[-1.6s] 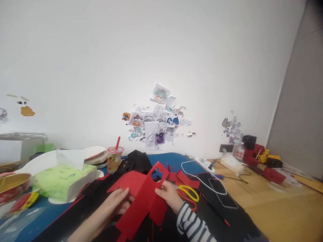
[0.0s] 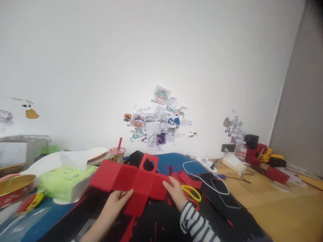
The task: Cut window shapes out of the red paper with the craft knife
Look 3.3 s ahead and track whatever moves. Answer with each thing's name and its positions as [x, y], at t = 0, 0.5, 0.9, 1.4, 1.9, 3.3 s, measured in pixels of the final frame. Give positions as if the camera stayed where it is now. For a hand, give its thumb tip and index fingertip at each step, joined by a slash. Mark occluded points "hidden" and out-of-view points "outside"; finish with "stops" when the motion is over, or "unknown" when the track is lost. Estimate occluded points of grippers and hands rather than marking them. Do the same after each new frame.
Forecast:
red paper box template: [139, 183] [133, 182] [138, 188] [142, 195] [142, 192] [139, 176]
left hand: [136, 189]/[136, 194] [134, 190]/[135, 188] [133, 184]/[133, 177] [140, 189]/[137, 179] [139, 189]/[137, 178] [119, 178]/[117, 170]
right hand: [163, 182]/[160, 179] [160, 185]/[162, 175] [154, 194]/[153, 195] [147, 204]/[149, 204] [151, 197]/[150, 201] [165, 178]/[168, 184]

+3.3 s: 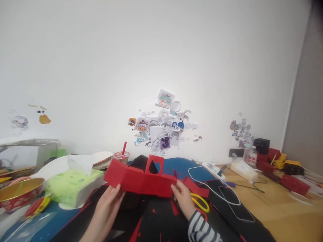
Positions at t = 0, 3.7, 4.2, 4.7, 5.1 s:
red paper box template: [144, 182] [150, 208] stops
red and black pen-style craft knife: [225, 220] [225, 220] [225, 220] [225, 220] [220, 214]
left hand: [124, 184]/[122, 175] outside/[165, 237] outside/[164, 241] outside/[164, 240] outside/[165, 240]

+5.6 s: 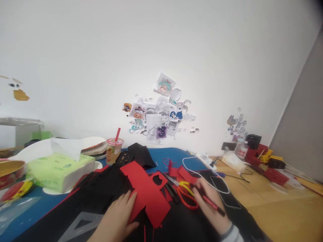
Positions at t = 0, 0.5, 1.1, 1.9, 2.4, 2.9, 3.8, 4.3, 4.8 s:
red paper box template: [145, 192] [146, 186] [149, 172] [154, 204] [157, 223] outside outside stops
red and black pen-style craft knife: [209, 201] [177, 200] [184, 176] [188, 206] [212, 206] [180, 179] [174, 195] [175, 198] [174, 200]
left hand: [130, 222]/[136, 193] [134, 202]/[141, 179] [128, 183]/[143, 187] [138, 193]/[137, 194] [147, 202]/[156, 201] [155, 212]/[163, 215] [151, 217]/[156, 214] [150, 212]/[156, 211] [150, 211]/[156, 212]
right hand: [195, 188]/[197, 193] [165, 201]/[167, 195] [172, 176]/[172, 162] [174, 204]/[179, 197] [198, 192]/[189, 192] [160, 176]/[157, 180] [156, 200]/[162, 206] [157, 208]/[164, 212] [157, 208]/[164, 213]

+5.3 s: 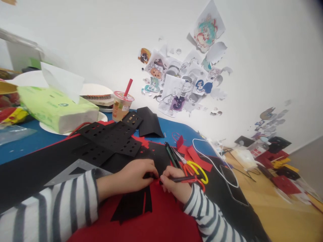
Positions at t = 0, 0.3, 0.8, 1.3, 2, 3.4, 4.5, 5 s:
red and black pen-style craft knife: [182, 179] [181, 179] [184, 178] [183, 180] [185, 175] [188, 174] stops
left hand: [150, 179]/[157, 181] [151, 178]/[157, 181] [150, 178]/[158, 180] [150, 178]/[157, 181] [151, 178]/[157, 181] [150, 178]/[157, 181] [150, 178]/[163, 180] [151, 178]/[163, 180]
right hand: [160, 178]/[166, 184] [160, 178]/[166, 184] [161, 175]/[167, 183] [160, 176]/[167, 184] [161, 175]/[169, 183] [167, 176]/[173, 183] [167, 173]/[173, 181] [169, 170]/[174, 179]

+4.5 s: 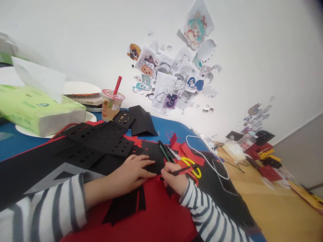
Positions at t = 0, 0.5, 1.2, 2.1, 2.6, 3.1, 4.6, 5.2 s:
red and black pen-style craft knife: [181, 171] [182, 170] [183, 169] [197, 175] [181, 193] [179, 191] [188, 183] [188, 183]
right hand: [161, 171]/[166, 178] [162, 168]/[168, 176] [163, 169]/[169, 176] [174, 173]/[174, 171] [161, 188]/[165, 196] [161, 188]/[164, 195] [165, 179]/[174, 187] [166, 182]/[174, 191]

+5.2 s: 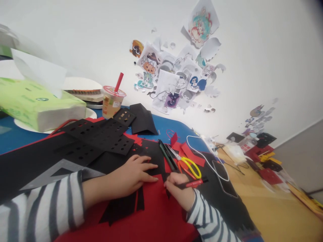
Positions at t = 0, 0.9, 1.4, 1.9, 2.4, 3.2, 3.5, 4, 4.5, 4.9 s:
red paper box template: [157, 215] [157, 215] [157, 215] [157, 215] [157, 215] [157, 215] [157, 215] [162, 206] [150, 181] [149, 178]
red and black pen-style craft knife: [188, 184] [184, 188] [186, 189] [189, 186] [189, 186] [199, 182] [192, 158] [189, 151] stops
left hand: [141, 178]/[158, 182] [140, 177]/[158, 182] [140, 177]/[158, 183] [140, 177]/[158, 182] [140, 176]/[158, 182] [141, 170]/[158, 169] [142, 162]/[149, 164] [150, 171]/[153, 166] [142, 154]/[142, 143] [141, 157]/[142, 148]
right hand: [166, 182]/[173, 192] [160, 190]/[167, 201] [162, 190]/[169, 201] [165, 187]/[172, 197] [166, 183]/[173, 193] [178, 167]/[180, 178] [191, 155]/[193, 159] [191, 154]/[191, 152] [186, 155]/[187, 151] [184, 156]/[185, 152]

